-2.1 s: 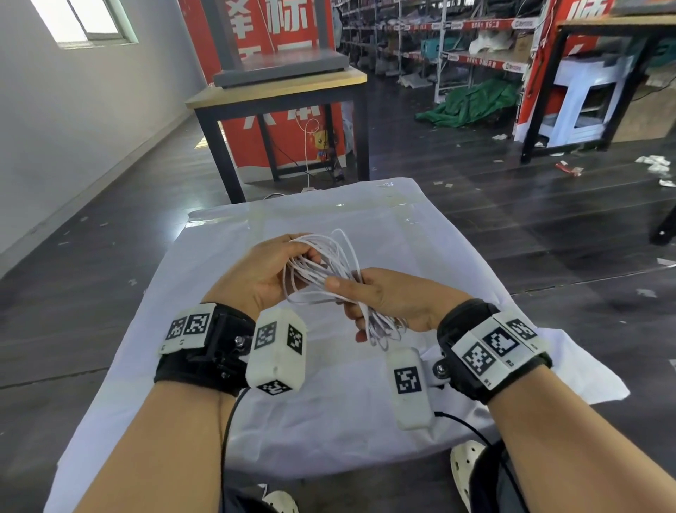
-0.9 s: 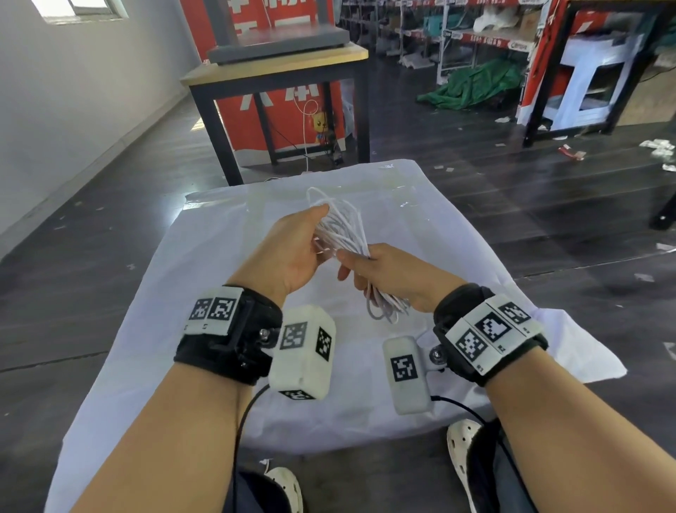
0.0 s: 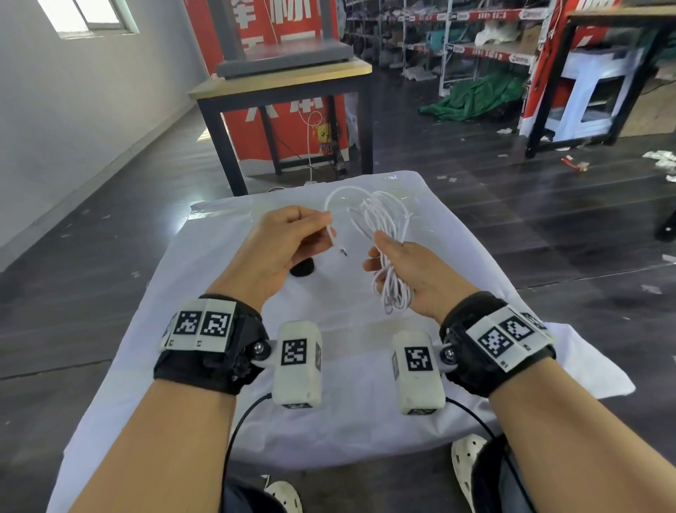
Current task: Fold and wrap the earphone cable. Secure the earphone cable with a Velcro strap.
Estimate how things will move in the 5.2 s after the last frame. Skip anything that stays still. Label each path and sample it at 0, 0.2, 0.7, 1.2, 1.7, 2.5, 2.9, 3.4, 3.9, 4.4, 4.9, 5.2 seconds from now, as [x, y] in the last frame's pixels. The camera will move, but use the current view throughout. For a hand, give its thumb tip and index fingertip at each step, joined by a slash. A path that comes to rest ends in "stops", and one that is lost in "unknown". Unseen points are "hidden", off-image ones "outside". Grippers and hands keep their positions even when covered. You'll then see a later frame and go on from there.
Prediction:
white earphone cable: [386, 245] [374, 250] [380, 256] [358, 277] [342, 279] [342, 279] [349, 276] [382, 250] [379, 247] [381, 231] [371, 245] [369, 246]
black Velcro strap: [302, 268] [302, 268] [302, 268] [302, 268] [302, 268] [302, 268] [302, 268] [302, 268] [308, 270] [356, 270] [354, 254] [343, 253]
left hand: [330, 218]/[333, 227] [350, 241]/[347, 249] [346, 250]/[361, 213] [346, 279]/[333, 275] [331, 284]/[324, 290] [335, 292]/[330, 294] [353, 290]/[341, 282] [292, 288]/[292, 260] [307, 282]/[307, 279] [322, 266]/[328, 246] [310, 241]/[329, 232] [296, 226]/[305, 205]
right hand: [374, 233]/[369, 257] [356, 239]/[355, 262] [358, 260]/[365, 271] [346, 304]/[348, 304] [329, 300]/[341, 296] [333, 288]/[355, 298] [343, 280]/[365, 298] [378, 238]/[381, 269] [375, 236]/[374, 264] [381, 220]/[369, 244] [368, 231]/[357, 257] [366, 232]/[356, 261]

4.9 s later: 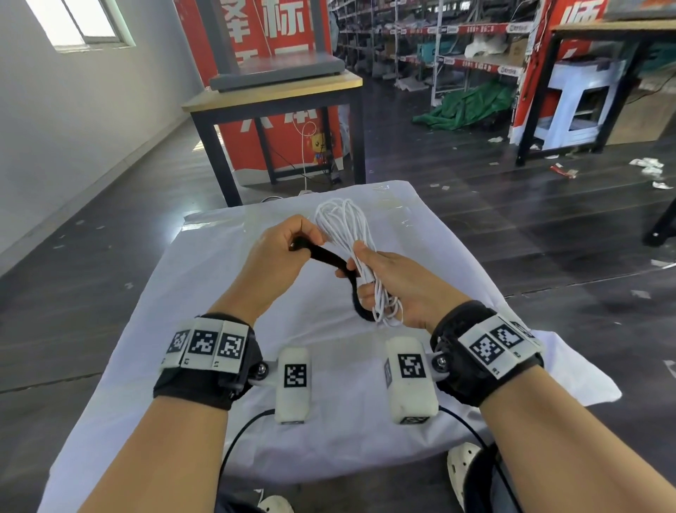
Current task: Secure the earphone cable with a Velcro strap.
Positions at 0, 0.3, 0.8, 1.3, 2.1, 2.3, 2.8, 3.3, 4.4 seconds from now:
white earphone cable: [359, 256] [357, 257] [374, 248] [367, 249] [353, 258] [355, 254] [359, 253] [353, 248] [350, 257]
black Velcro strap: [341, 267] [330, 264] [356, 272] [347, 274] [318, 256] [323, 260] [327, 264] [324, 267] [314, 262]
left hand: [299, 252]/[318, 244] [286, 238]/[294, 218] [357, 271]/[355, 275] [342, 258]/[346, 264] [305, 245]/[310, 241] [331, 255]/[321, 241] [331, 257]/[311, 245] [314, 256]/[317, 252] [322, 270]/[326, 248]
right hand: [356, 243]/[346, 269] [354, 244]/[344, 272] [372, 234]/[358, 256] [364, 235]/[349, 259] [351, 247]/[339, 272] [355, 243]/[341, 267] [354, 239]/[338, 263] [348, 238]/[331, 261] [346, 247]/[331, 272]

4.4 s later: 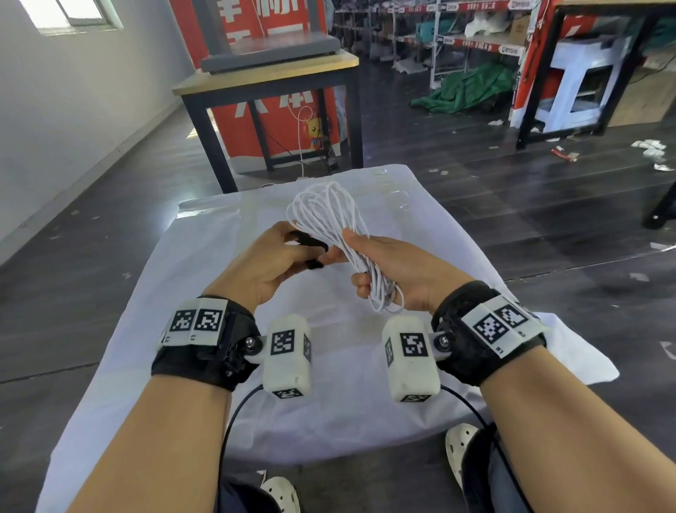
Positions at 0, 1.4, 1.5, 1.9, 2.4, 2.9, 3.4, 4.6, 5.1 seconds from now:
white earphone cable: [348, 240] [339, 244] [339, 246] [345, 243] [363, 236] [376, 280] [373, 271] [351, 285] [345, 303]
black Velcro strap: [311, 246] [328, 266] [330, 269] [337, 268] [352, 253] [363, 274] [355, 260] [350, 262] [339, 274]
left hand: [320, 254]/[323, 232] [328, 271]/[342, 248] [334, 273]/[349, 249] [340, 274]/[352, 256] [346, 261]/[355, 252] [362, 267]/[375, 261] [353, 245]/[355, 250] [343, 256]/[351, 262] [350, 257]/[349, 237]
right hand: [343, 230]/[328, 256] [343, 238]/[347, 270] [340, 242]/[350, 268] [343, 236]/[346, 256] [359, 229]/[359, 248] [363, 268]/[357, 286] [350, 253]/[348, 282] [337, 263]/[341, 286] [330, 287]/[336, 307]

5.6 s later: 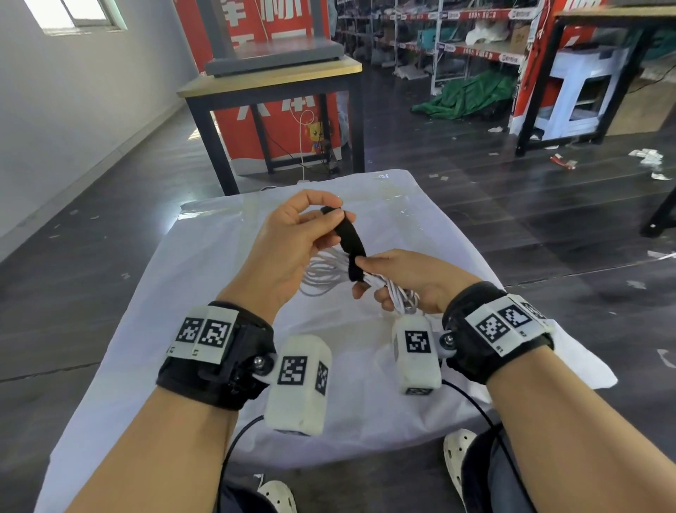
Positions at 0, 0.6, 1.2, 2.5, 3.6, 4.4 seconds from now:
white earphone cable: [359, 275] [376, 252] [378, 244] [362, 232] [351, 240] [343, 289]
black Velcro strap: [350, 243] [359, 241] [362, 232] [356, 253] [346, 254] [342, 286]
left hand: [337, 216]/[342, 207] [345, 234]/[358, 231] [344, 238]/[348, 224] [353, 238]/[361, 242] [339, 258]/[345, 243] [335, 265]/[340, 273]
right hand: [356, 258]/[353, 282] [377, 241]/[367, 250] [376, 231]/[371, 245] [366, 223]/[363, 244] [356, 232]/[351, 246] [338, 277]/[341, 288]

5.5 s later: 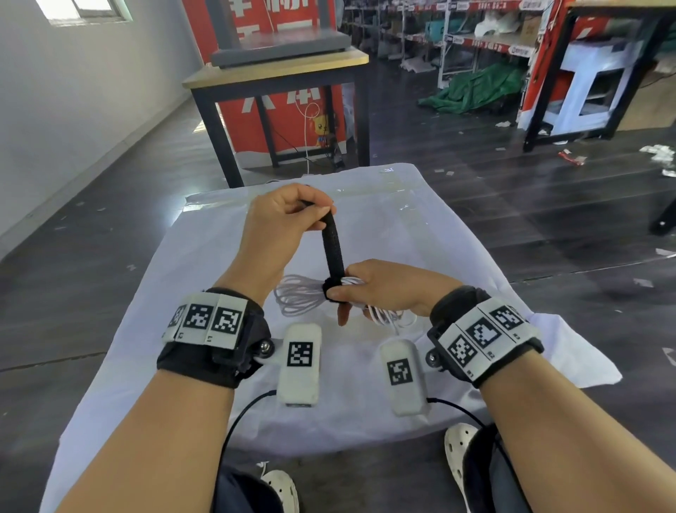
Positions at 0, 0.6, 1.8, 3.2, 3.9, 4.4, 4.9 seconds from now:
white earphone cable: [334, 290] [386, 265] [371, 232] [344, 282] [342, 299] [351, 277] [371, 265]
black Velcro strap: [333, 257] [358, 234] [361, 248] [337, 274] [334, 264] [349, 233] [341, 248]
left hand: [323, 206]/[331, 202] [355, 226]/[367, 214] [355, 266]/[358, 271] [313, 255]/[323, 233] [327, 224]/[327, 221] [338, 203]/[346, 200] [332, 245]/[342, 240]
right hand: [322, 288]/[337, 313] [360, 245]/[357, 258] [375, 219]/[373, 250] [334, 261]/[339, 283] [323, 280]/[339, 313] [344, 255]/[353, 285] [356, 248]/[354, 267]

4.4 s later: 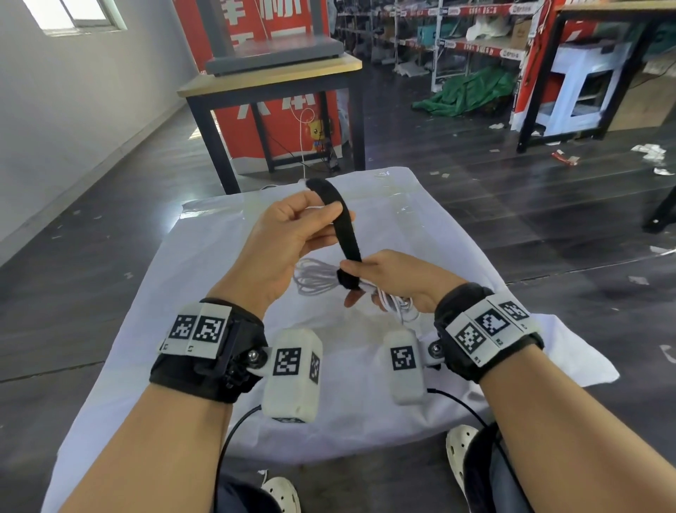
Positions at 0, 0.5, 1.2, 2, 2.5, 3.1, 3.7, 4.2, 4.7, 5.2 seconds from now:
white earphone cable: [349, 281] [368, 269] [374, 243] [370, 230] [342, 249] [335, 271] [325, 285] [325, 287] [331, 275] [357, 254]
black Velcro strap: [345, 238] [338, 253] [351, 240] [371, 249] [345, 250] [339, 268] [326, 271] [325, 269] [336, 255] [349, 249]
left hand: [334, 209]/[342, 205] [329, 250]/[338, 245] [333, 252]/[348, 242] [356, 278]/[363, 279] [331, 252]/[334, 246] [282, 222]/[299, 227] [322, 258]/[318, 259] [324, 240]/[318, 236] [334, 229]/[331, 226] [343, 250]/[344, 245]
right hand: [341, 260]/[351, 289] [353, 252]/[351, 272] [370, 235]/[365, 248] [382, 215]/[379, 241] [351, 230]/[337, 257] [330, 257]/[347, 265] [319, 280]/[334, 274] [315, 283]/[332, 275] [325, 268]/[348, 267] [355, 240]/[348, 261]

